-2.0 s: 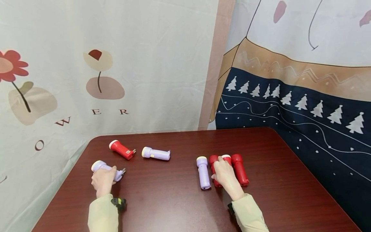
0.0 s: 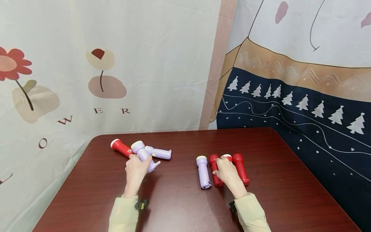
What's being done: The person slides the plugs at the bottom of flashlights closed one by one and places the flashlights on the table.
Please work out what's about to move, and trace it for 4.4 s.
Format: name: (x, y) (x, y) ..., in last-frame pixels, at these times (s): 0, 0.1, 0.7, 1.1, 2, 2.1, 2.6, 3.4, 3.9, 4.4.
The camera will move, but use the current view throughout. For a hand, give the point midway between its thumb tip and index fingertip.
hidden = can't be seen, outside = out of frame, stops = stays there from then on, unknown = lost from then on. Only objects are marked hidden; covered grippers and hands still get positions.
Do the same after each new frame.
lavender flashlight: (144, 157) (147, 156) (164, 159) (171, 159) (178, 159) (178, 159) (180, 158) stops
left hand: (138, 159) (142, 159) (158, 161) (166, 160) (173, 160) (173, 160) (174, 159) (176, 161) stops
right hand: (211, 170) (211, 170) (205, 162) (197, 162) (184, 170) stops

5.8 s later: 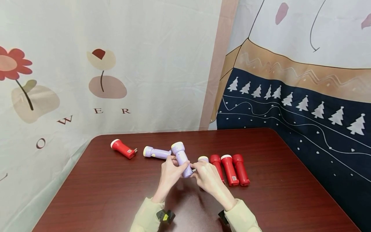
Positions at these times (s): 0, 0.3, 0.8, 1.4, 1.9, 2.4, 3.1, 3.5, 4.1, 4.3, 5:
lavender flashlight: (182, 159) (182, 159) (182, 160) (183, 160) (182, 160) (182, 160) (183, 161) (186, 164) (190, 171) (191, 172) (196, 172)
left hand: (177, 162) (177, 162) (177, 162) (178, 162) (178, 163) (178, 163) (179, 163) (182, 166) (185, 173) (187, 173) (193, 175)
right hand: (185, 171) (185, 171) (185, 171) (185, 172) (185, 172) (185, 172) (186, 173) (188, 176) (198, 176) (199, 175) (201, 175)

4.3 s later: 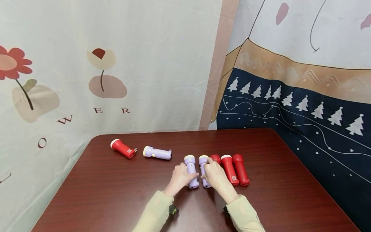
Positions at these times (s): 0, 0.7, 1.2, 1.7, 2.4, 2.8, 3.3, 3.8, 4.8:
lavender flashlight: (157, 153) (157, 153) (157, 153) (157, 153) (157, 153) (158, 153) (158, 153) (160, 153) (173, 156)
left hand: (187, 173) (193, 174) (189, 174) (177, 158) (150, 150) (152, 152) (151, 152) (155, 152) (167, 155)
right hand: (199, 175) (201, 175) (201, 173) (201, 174) (201, 175) (200, 175) (201, 175) (200, 175) (192, 164)

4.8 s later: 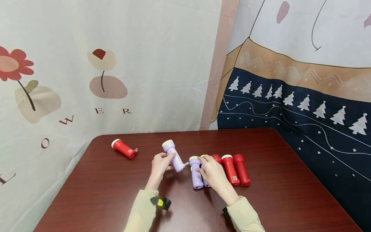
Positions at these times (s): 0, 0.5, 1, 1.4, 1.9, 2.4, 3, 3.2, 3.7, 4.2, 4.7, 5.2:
lavender flashlight: (173, 156) (178, 157) (179, 157) (180, 158) stops
left hand: (168, 155) (172, 156) (173, 155) (174, 157) (174, 157) (175, 158) stops
right hand: (192, 164) (187, 167) (186, 168) (185, 168) stops

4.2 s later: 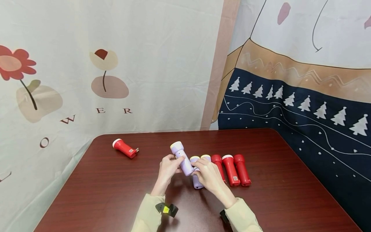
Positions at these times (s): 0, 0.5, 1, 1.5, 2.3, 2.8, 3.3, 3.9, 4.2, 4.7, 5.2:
lavender flashlight: (182, 159) (183, 159) (182, 159) (182, 159) (183, 160) (182, 160) (182, 159) (182, 159) (182, 160) (182, 165) (184, 172)
left hand: (177, 158) (177, 159) (177, 159) (177, 159) (177, 159) (177, 159) (177, 159) (177, 159) (177, 160) (177, 165) (179, 173)
right hand: (186, 170) (186, 170) (186, 171) (185, 171) (185, 171) (185, 170) (185, 170) (185, 170) (185, 171) (186, 175) (190, 178)

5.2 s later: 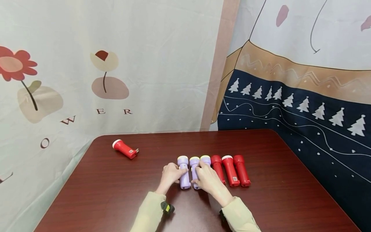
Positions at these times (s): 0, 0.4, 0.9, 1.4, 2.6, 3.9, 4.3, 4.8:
red flashlight with white rim: (125, 150) (125, 150) (125, 150) (125, 150) (124, 148) (134, 147) (144, 147) (155, 149)
left hand: (179, 173) (179, 174) (177, 171) (139, 150) (118, 149) (129, 149) (137, 148) (149, 150)

